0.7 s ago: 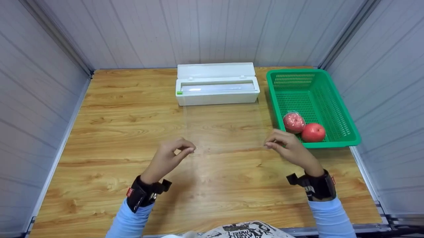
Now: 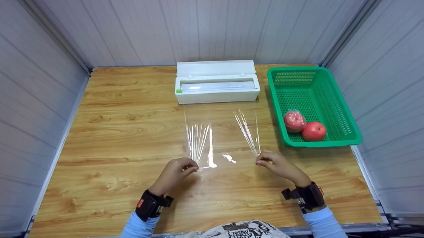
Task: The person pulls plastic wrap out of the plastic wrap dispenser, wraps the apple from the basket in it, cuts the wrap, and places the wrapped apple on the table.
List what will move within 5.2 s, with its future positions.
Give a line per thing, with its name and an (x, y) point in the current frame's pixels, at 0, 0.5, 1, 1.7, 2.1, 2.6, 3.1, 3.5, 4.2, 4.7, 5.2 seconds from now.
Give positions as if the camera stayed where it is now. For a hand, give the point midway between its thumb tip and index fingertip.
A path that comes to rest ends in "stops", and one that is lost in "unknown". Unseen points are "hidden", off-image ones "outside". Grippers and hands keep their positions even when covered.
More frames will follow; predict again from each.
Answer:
red apple: (314, 132) (314, 132) (314, 132) (314, 132) (314, 132) (313, 130) (312, 132) (312, 132) (319, 121) (289, 129) (246, 147)
left hand: (196, 167) (198, 172) (199, 176) stops
right hand: (255, 163) (251, 168) (251, 172) (250, 175) (251, 177) (302, 131) (310, 125) (309, 125) (317, 117) (284, 127) (240, 146)

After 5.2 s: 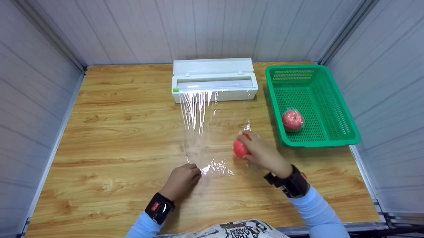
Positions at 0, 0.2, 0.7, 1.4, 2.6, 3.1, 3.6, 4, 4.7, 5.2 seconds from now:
red apple: (243, 147) (230, 154) (222, 159) (224, 159) (224, 158) (224, 156) (225, 150) (224, 145) (224, 138) (223, 135)
left hand: (198, 175) (199, 174) (200, 174) (199, 175) (197, 174) (196, 168) (196, 160) (195, 154) (194, 141) (193, 134)
right hand: (237, 146) (225, 153) (216, 159) (243, 167) (252, 165) (252, 160) (253, 153) (254, 149) (253, 138) (251, 129)

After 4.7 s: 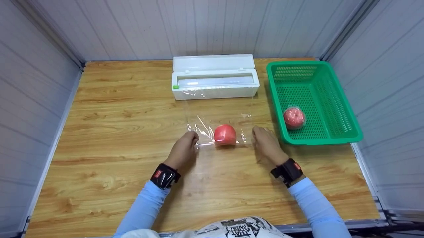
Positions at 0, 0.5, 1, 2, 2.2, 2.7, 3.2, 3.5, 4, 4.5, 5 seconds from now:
red apple: (225, 136) (224, 132) (223, 129) (222, 121) (222, 121) (221, 120) stops
clear plastic wrap sheet: (221, 124) (221, 122) (221, 119) (220, 116) (220, 116) (219, 116) (220, 115) (220, 116) (209, 115) stops
left hand: (195, 139) (193, 131) (191, 131) (196, 121) (196, 120) (195, 118) (196, 115) (193, 110) (178, 102) (174, 91) (177, 87)
right hand: (254, 136) (252, 127) (250, 119) (245, 117) (245, 118) (243, 117) (245, 112) (246, 110) (233, 98) (213, 92) (196, 91)

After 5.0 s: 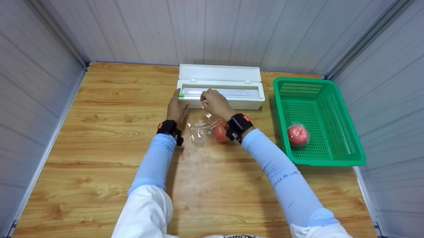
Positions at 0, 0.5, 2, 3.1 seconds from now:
right hand: (201, 101) (193, 98) (179, 94) (183, 94)

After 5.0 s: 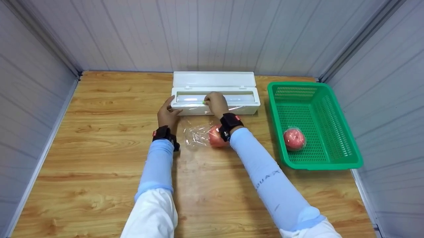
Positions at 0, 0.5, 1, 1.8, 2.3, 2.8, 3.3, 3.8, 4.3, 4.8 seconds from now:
green sliding cutter: (205, 103) (210, 103) (215, 102) (222, 102) (229, 102) (229, 102) (231, 103) (236, 102) (238, 102) (241, 102)
right hand: (202, 101) (206, 101) (212, 100) (219, 100) (225, 100) (224, 101) (227, 100) (232, 101) (235, 100) (238, 101)

